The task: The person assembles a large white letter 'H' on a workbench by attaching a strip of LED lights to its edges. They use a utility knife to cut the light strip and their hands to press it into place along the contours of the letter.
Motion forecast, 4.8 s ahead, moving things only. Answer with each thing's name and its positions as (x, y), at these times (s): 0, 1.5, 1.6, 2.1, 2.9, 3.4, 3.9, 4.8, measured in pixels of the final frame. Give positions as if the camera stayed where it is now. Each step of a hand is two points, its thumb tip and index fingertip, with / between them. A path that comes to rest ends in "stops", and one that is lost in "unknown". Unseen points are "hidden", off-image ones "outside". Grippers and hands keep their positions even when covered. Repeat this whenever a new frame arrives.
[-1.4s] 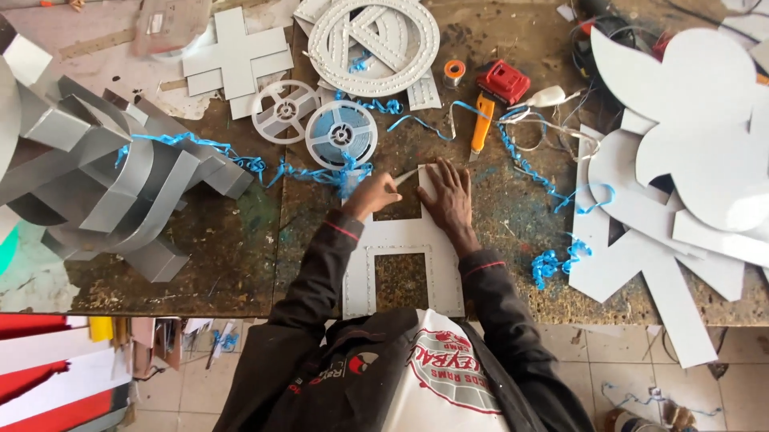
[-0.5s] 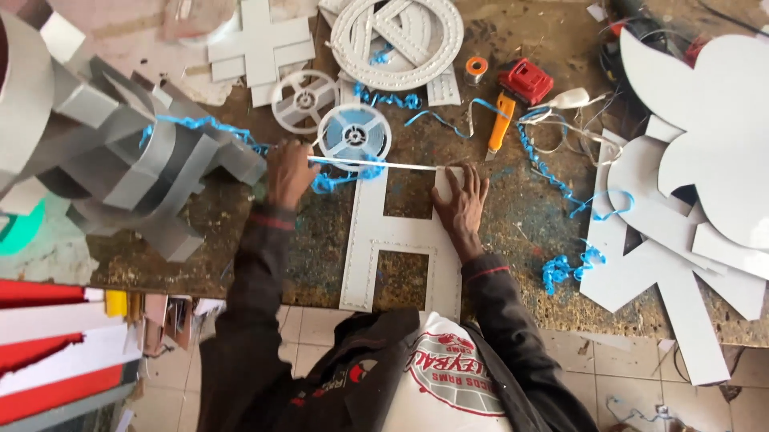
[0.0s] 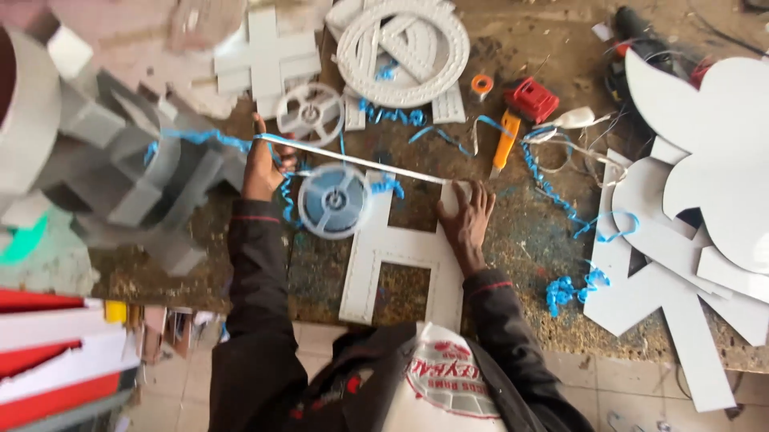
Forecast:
large white letter H: (408, 246) (414, 229) (412, 229) (405, 229) (389, 216) stops
white LED light strip: (354, 160) (448, 177) (440, 182) (444, 170) (444, 197) stops
white reel with blue-backed LED strip: (334, 200) (274, 208) stops
curly blue backing tape: (286, 192) (353, 204) stops
left hand: (254, 108)/(291, 133) (436, 185)/(435, 186) (425, 189)/(419, 190) (435, 167)/(434, 175) (440, 223)/(440, 231) (438, 222)/(437, 227) (441, 223)/(440, 234) (442, 222)/(442, 236)
right hand: (438, 200)/(454, 181) (446, 190)/(470, 178) (446, 192)/(470, 181) (453, 174)/(462, 173) (461, 174)/(458, 174) stops

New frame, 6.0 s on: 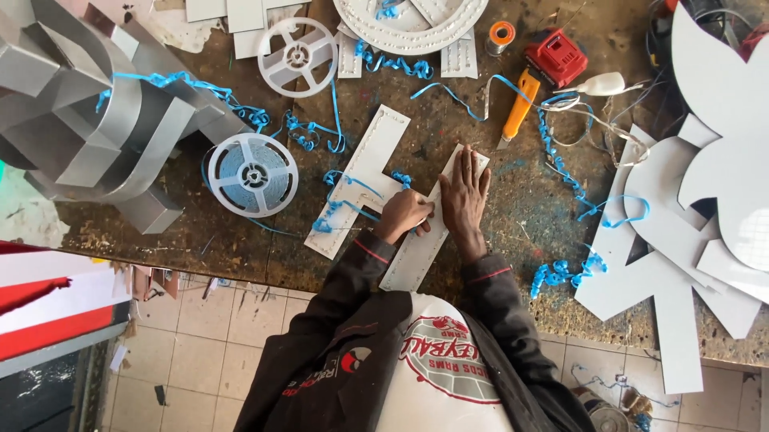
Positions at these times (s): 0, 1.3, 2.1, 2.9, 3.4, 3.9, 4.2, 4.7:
large white letter H: (382, 194) (405, 201) (423, 205) stops
white LED light strip: (440, 184) (441, 193) (443, 213) (438, 203) (431, 197) (421, 190) stops
curly blue backing tape: (333, 205) (293, 220) (286, 209) stops
left hand: (437, 207)/(433, 220) (189, 199)/(147, 183) (437, 221)/(437, 216) (424, 214)/(429, 213) (414, 206)/(418, 205) (388, 186)/(391, 186) stops
right hand: (438, 175)/(459, 151) (419, 237)/(448, 190) (444, 237)/(468, 186) (448, 189)/(439, 189) (452, 191)/(448, 187) stops

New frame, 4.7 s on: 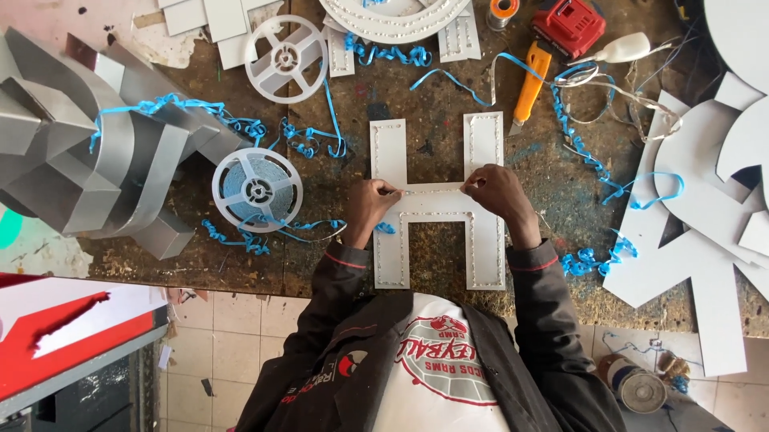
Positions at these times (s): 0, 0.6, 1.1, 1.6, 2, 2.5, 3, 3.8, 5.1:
white LED light strip: (433, 192) (432, 192) (431, 192) (438, 190) (446, 202) (448, 210) (457, 225) (465, 226) (440, 196)
left hand: (400, 189)/(397, 192) (393, 189)/(393, 196) (362, 191)/(370, 161) (414, 197)/(411, 188) (429, 219)/(426, 218) (435, 223)/(429, 224) (447, 242)/(447, 245) (459, 248)/(457, 248) (423, 196)/(415, 204)
right hand: (464, 191)/(466, 186) (465, 190)/(467, 186) (464, 194)/(467, 189) (468, 192)/(468, 188) (472, 190)/(471, 183) (454, 199)/(480, 171) (486, 204)/(474, 187) (470, 208)/(468, 203) (465, 194)/(465, 191)

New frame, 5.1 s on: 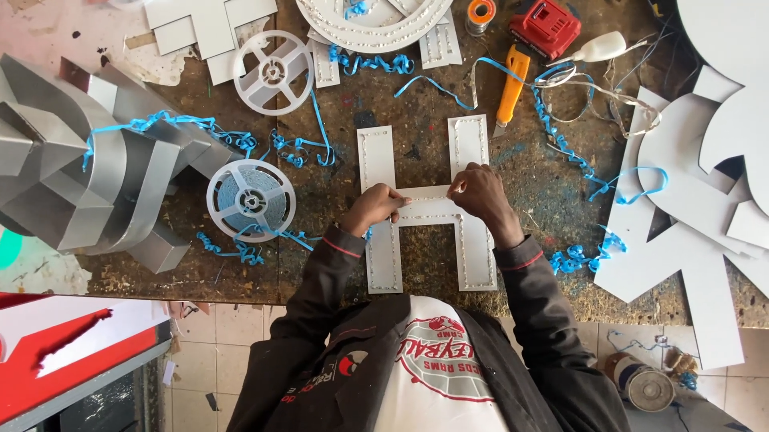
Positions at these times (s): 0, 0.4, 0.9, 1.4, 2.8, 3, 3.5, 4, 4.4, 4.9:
white LED light strip: (427, 199) (424, 199) (425, 199) (423, 200) (394, 246) (379, 240) (381, 238) (393, 238) (420, 251) (417, 243)
curly blue backing tape: (286, 236) (286, 236) (286, 236) (286, 236) (286, 236) (286, 236) (237, 267) (301, 252) (250, 318) (250, 318)
left hand: (408, 199)/(402, 207) (398, 200)/(391, 202) (395, 200)/(389, 203) (385, 201)/(369, 199) (376, 249)/(378, 241) (351, 244)/(354, 238) (335, 243)/(337, 240) (277, 241)/(280, 219) (418, 257)/(411, 252) (410, 245)/(412, 242)
right hand: (451, 196)/(451, 193) (452, 196)/(450, 192) (451, 196)/(457, 187) (448, 216)/(465, 191) (414, 235)/(426, 238) (416, 237)/(423, 236) (422, 238)/(420, 235) (422, 237)/(429, 237) (434, 240)/(425, 232) (430, 240)/(421, 239)

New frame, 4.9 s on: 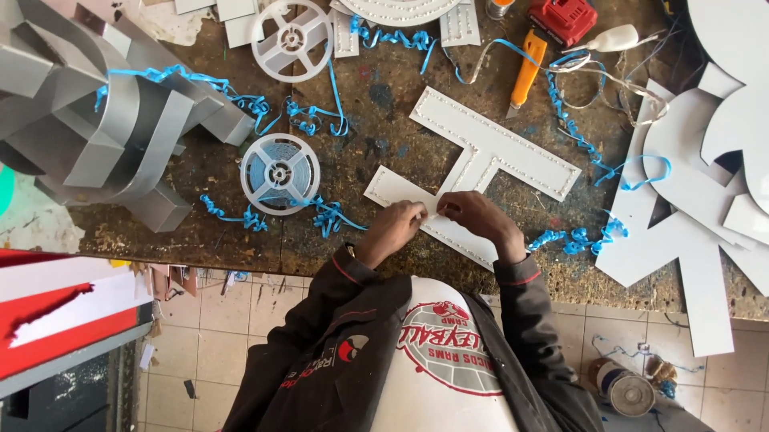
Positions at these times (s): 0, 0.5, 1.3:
white LED light strip: (430, 215) (413, 191) (414, 191)
left hand: (422, 218)/(424, 215) (384, 182)/(383, 182) (387, 175)/(387, 173)

